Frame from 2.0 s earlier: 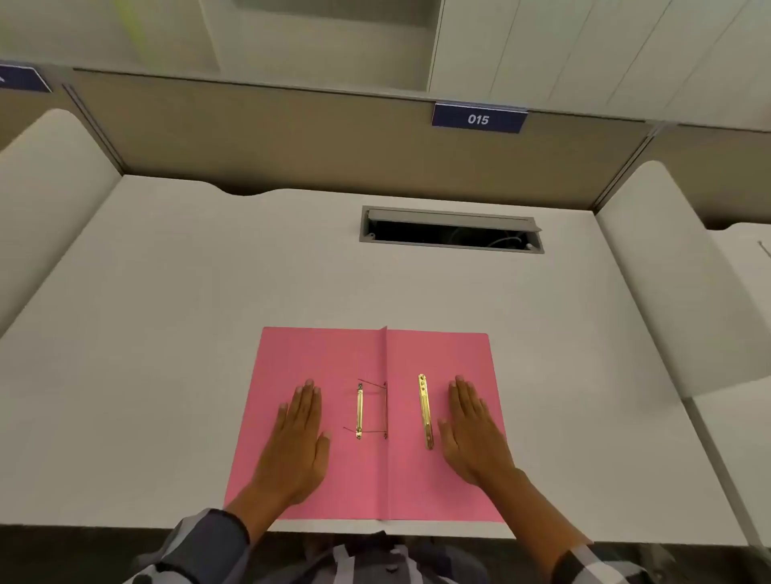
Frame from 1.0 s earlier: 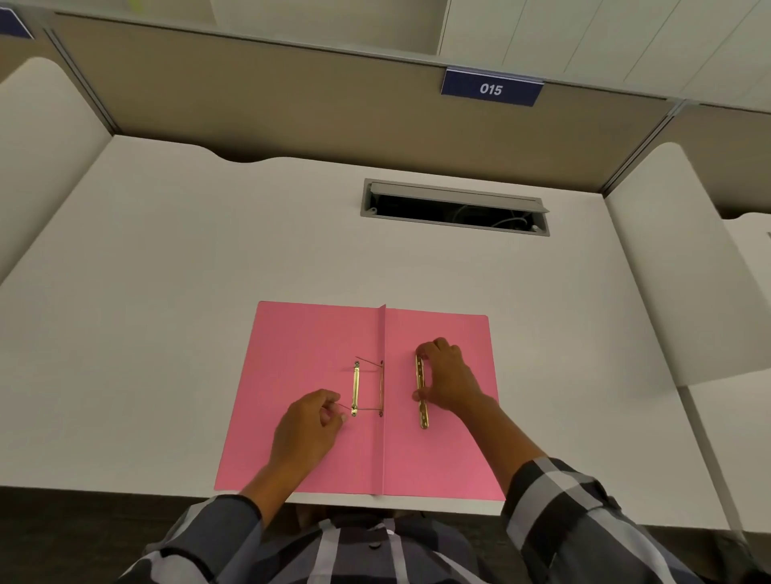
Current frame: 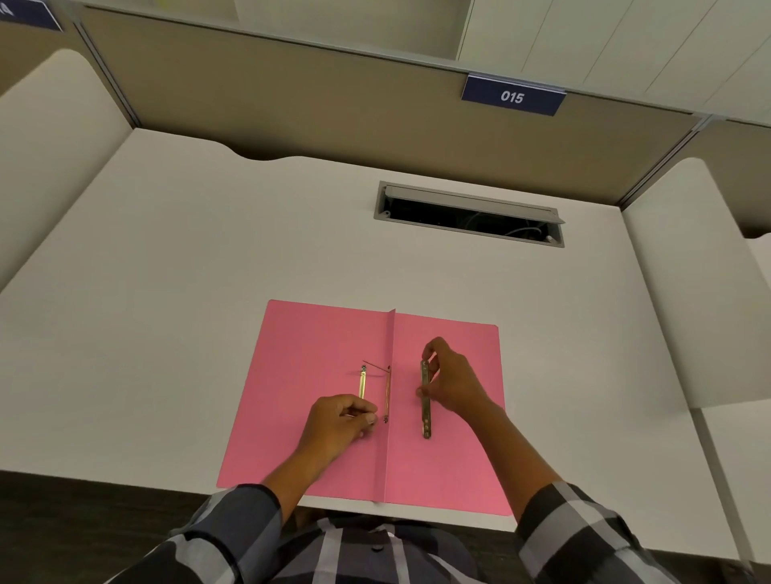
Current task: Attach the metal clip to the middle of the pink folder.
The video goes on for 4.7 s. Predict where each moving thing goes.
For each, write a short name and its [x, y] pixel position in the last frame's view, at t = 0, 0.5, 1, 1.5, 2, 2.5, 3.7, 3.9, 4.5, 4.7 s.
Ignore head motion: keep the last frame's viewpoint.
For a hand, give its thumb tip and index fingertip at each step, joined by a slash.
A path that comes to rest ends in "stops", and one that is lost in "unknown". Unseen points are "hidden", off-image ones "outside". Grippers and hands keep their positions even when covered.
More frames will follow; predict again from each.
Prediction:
gold metal clip bar: [425, 399] [380, 394] stops
left hand: [368, 419]/[374, 411] [378, 419]/[387, 410] [374, 417]/[385, 408] [370, 422]/[380, 411] [361, 379]/[365, 364] [374, 374]/[380, 363] stops
right hand: [418, 397]/[427, 362] [378, 385]/[389, 351] [374, 384]/[387, 351] [374, 384]/[386, 352] [391, 384]/[386, 357] stops

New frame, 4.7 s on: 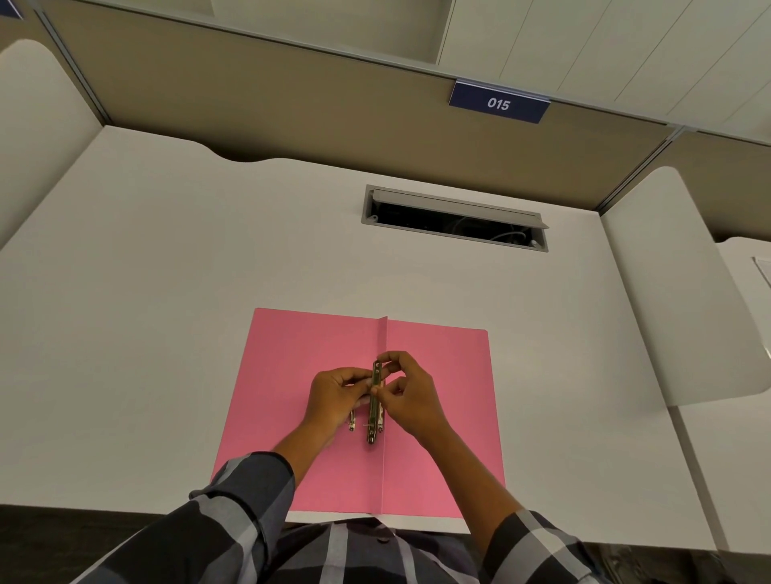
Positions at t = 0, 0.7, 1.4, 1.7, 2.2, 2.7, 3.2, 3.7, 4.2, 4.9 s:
left hand: [370, 385]/[376, 374] [371, 388]/[376, 376] [369, 386]/[375, 373] [371, 386]/[376, 380] [370, 385]/[375, 379] [370, 386]/[375, 380] [365, 381]/[370, 370] [360, 429]/[372, 413] [385, 450]/[388, 407] [390, 452]/[386, 409]
right hand: [381, 390]/[380, 363] [379, 390]/[379, 361] [379, 392]/[380, 361] [378, 393]/[380, 363] [379, 394]/[382, 363] [379, 394]/[382, 364] [381, 390]/[383, 364] [373, 393]/[377, 368] [381, 397]/[397, 369] [391, 379]/[392, 377]

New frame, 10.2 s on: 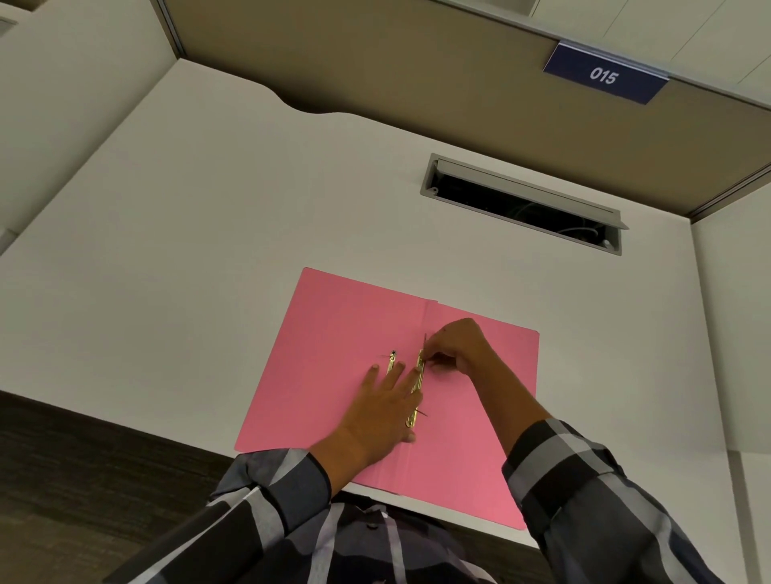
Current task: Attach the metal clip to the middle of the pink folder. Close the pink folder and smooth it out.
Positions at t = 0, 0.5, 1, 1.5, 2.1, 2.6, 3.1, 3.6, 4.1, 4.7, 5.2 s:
pink folder: [407, 390] [407, 390] [407, 390] [407, 390] [407, 390] [407, 390] [407, 390] [407, 390] [406, 390] [410, 390] [438, 404]
left hand: [412, 435]/[415, 387] [413, 435]/[418, 388] [376, 403]/[416, 389] [392, 416]/[419, 387] [388, 415]/[418, 387] [390, 416]/[419, 386] [391, 416]/[419, 387] [348, 360]/[345, 343] [297, 337]/[275, 327] [285, 316]/[291, 316] [366, 313]/[371, 316]
right hand: [425, 362]/[432, 358] [420, 358]/[430, 364] [419, 425]/[418, 417] [416, 426]/[411, 428] [411, 422]/[403, 429] [408, 432]/[406, 435] [408, 437]/[409, 435] [404, 440]/[414, 441] [404, 442]/[415, 442] [403, 442]/[414, 441] [480, 436]/[481, 436]

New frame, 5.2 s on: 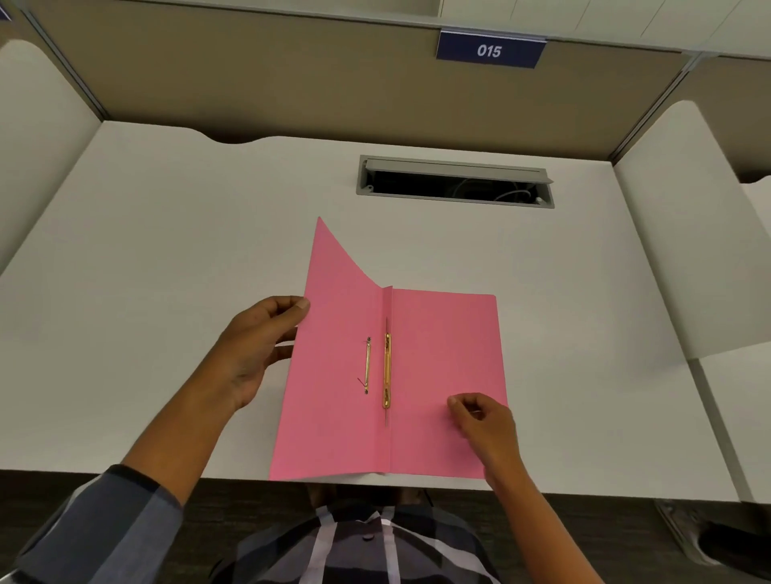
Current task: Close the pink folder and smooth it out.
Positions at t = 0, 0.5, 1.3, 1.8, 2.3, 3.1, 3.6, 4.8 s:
pink folder: [392, 371] [453, 376] [430, 378] [424, 376] [422, 376] [382, 311] [293, 222] [281, 179]
left hand: [304, 303]/[312, 305] [452, 304]/[422, 286] [432, 348]/[402, 326] [366, 384]/[355, 378] [371, 385]/[373, 380] [315, 319]/[327, 311] [228, 230]/[234, 222] [236, 175]/[235, 170]
right hand: [452, 399]/[453, 399] [511, 390]/[512, 387] [512, 392]/[508, 394] [506, 389]/[505, 390] [503, 392]/[501, 392] [457, 339]/[450, 324] [365, 247]/[343, 227] [323, 196]/[313, 194]

